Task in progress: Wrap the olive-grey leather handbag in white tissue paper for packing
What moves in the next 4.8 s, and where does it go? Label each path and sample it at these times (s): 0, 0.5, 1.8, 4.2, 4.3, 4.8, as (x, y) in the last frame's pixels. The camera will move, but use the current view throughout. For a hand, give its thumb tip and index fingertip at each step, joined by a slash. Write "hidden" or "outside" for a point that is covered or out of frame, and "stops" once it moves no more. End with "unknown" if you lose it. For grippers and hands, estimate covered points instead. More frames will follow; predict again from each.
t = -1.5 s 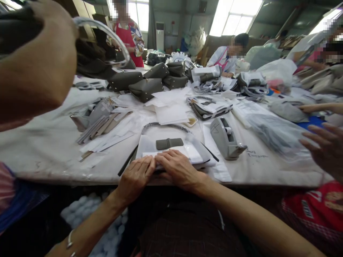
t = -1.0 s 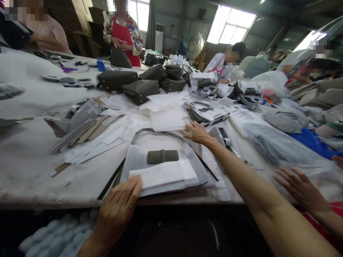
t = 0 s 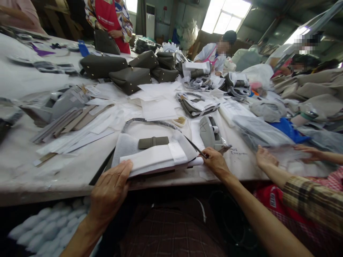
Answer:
olive-grey handbag in white tissue: (154, 149) (155, 151) (146, 154) (126, 126) (110, 124) (151, 143)
narrow white tissue paper strip: hidden hidden (140, 150) (104, 174) (99, 174) (121, 183)
left hand: (125, 176)/(133, 163) (125, 176)/(134, 165) (122, 180)/(128, 166) (99, 174)/(85, 169) (95, 174)/(80, 170) (113, 178)/(109, 167)
right hand: (201, 155)/(200, 157) (201, 154)/(201, 157) (139, 130)/(138, 129) (134, 145)/(134, 149) (134, 146)/(135, 150) (132, 179)/(129, 176)

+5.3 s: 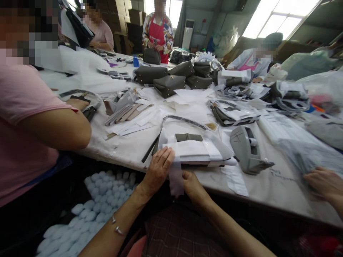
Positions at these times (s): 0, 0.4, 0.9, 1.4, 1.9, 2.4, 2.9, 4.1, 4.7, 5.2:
olive-grey handbag in white tissue: (190, 145) (193, 147) (195, 147) (194, 145) (191, 140) (191, 140) (191, 141) (191, 139) (190, 136) (190, 140)
narrow white tissue paper strip: (175, 173) (175, 173) (172, 176) (168, 182) (171, 171) (170, 173) (169, 172) (174, 154) (171, 141) (167, 143)
left hand: (168, 162)/(176, 153) (168, 163)/(178, 156) (171, 164)/(179, 155) (172, 165)/(180, 156) (169, 156)/(178, 149) (166, 158)/(176, 155) (173, 156)/(175, 156) (172, 161)/(175, 152) (170, 146)/(170, 151) (165, 146)/(166, 150)
right hand: (169, 177)/(171, 182) (170, 187)/(173, 194) (165, 208)/(166, 216) (183, 167)/(179, 154) (179, 162)/(176, 146) (177, 156)/(175, 151) (177, 182)/(172, 173) (179, 153)/(170, 152) (173, 141)/(174, 146) (173, 146)/(172, 149)

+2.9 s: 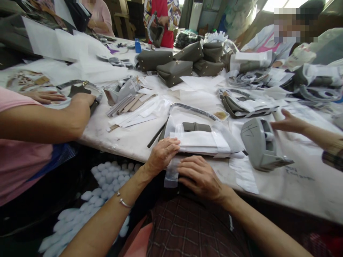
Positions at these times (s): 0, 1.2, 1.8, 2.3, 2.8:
narrow white tissue paper strip: (173, 166) (178, 148) (175, 134) (171, 136) (170, 137)
left hand: (178, 150)/(180, 150) (176, 155)/(179, 146) (174, 139)/(174, 144) (168, 139)/(170, 143) unknown
right hand: (181, 177)/(176, 168) (184, 147)/(174, 146) (178, 135)/(178, 139) (177, 139)/(176, 142) (178, 138)/(176, 140)

